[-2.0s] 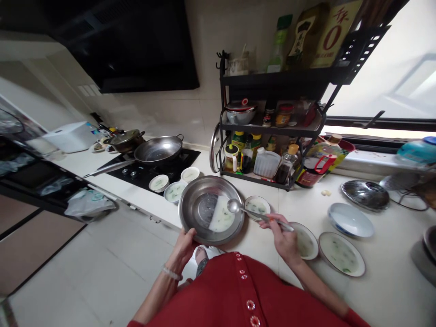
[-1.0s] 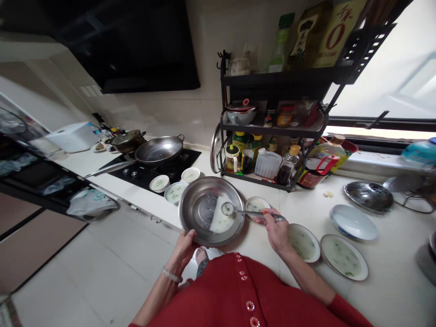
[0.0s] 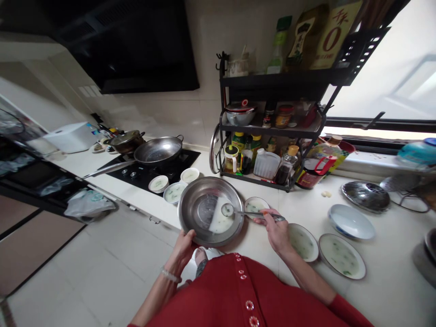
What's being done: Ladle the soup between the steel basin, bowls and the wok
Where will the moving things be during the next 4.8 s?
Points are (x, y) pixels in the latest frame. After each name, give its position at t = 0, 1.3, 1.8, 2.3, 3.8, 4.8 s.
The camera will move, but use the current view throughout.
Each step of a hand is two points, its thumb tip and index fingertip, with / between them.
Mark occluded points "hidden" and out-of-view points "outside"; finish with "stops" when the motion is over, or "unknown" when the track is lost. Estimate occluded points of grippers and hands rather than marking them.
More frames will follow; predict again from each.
small steel ladle: (251, 213) (286, 221) (246, 220) (253, 216) (271, 212) hidden
right hand: (264, 211)/(263, 212) (301, 226)/(298, 222) (253, 228)/(248, 226) (266, 213)/(264, 214) (286, 211)/(285, 211) unknown

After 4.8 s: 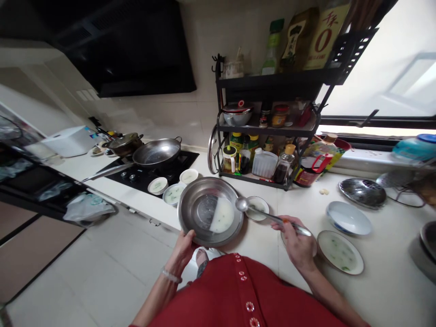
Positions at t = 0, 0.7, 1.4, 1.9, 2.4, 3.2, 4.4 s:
small steel ladle: hidden (249, 215) (251, 215) (252, 215) (280, 212) (269, 217) (252, 217)

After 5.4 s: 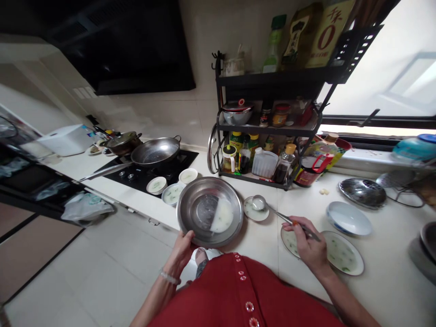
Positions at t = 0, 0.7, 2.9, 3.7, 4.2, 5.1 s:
small steel ladle: (285, 218) hidden (277, 213) (254, 216) (242, 217) (252, 218)

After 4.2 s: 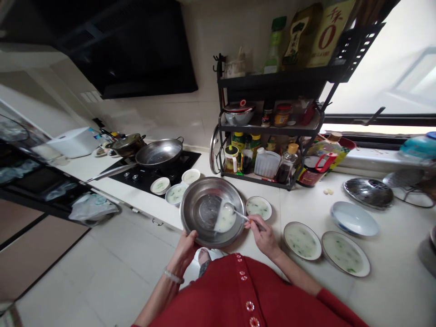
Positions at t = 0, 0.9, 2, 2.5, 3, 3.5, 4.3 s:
small steel ladle: (245, 217) (254, 218) (288, 219) (268, 224) (238, 223) (239, 224) (269, 222)
left hand: (200, 235)/(198, 228) (200, 236)/(197, 228) (200, 237)/(197, 229) (196, 231)/(195, 223) (193, 224)/(194, 214) (192, 219)/(193, 212) (194, 224)/(195, 217)
right hand: (252, 220)/(248, 219) (268, 216)/(267, 216) (297, 224)/(293, 220) (278, 238)/(271, 231) (247, 227)/(245, 226) (254, 230)/(255, 231) (286, 227)/(288, 228)

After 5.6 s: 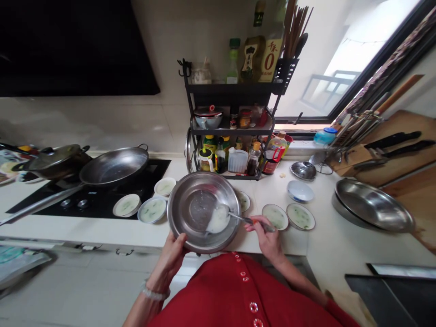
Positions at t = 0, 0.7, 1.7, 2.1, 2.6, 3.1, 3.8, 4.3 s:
small steel ladle: (245, 219) (264, 222) (303, 232) (312, 234) (248, 218) (242, 218) (256, 219) (302, 219)
left hand: (190, 237)/(188, 228) (195, 238)/(193, 230) (193, 232)/(191, 224) (193, 232)/(191, 224) (189, 235)/(187, 226) (183, 238)/(181, 230) (192, 233)/(190, 224) (193, 230)/(192, 220)
right hand: (254, 221)/(251, 220) (282, 221)/(281, 222) (311, 254)/(305, 244) (327, 242)/(325, 240) (261, 229)/(254, 225) (256, 216)/(255, 217) (272, 217)/(271, 218) (326, 225)/(327, 227)

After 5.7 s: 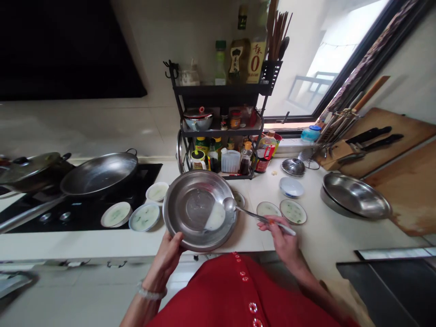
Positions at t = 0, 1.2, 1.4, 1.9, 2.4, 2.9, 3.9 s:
steel basin: (200, 211) (191, 212) (192, 212) (196, 210) (200, 211) stops
small steel ladle: (258, 216) (257, 204) (253, 206) (243, 211) (243, 219) (256, 217) (296, 222)
left hand: (187, 235)/(184, 226) (178, 237)/(175, 229) (178, 237)/(175, 228) (182, 233)/(180, 224) (185, 234)/(183, 225) (187, 234)/(184, 226) (189, 232)/(187, 222)
right hand: (272, 221)/(268, 218) (269, 203)/(268, 203) (262, 212)/(258, 209) (254, 223)/(248, 217) (258, 217)/(256, 217) (273, 216)/(273, 216) (305, 250)/(300, 242)

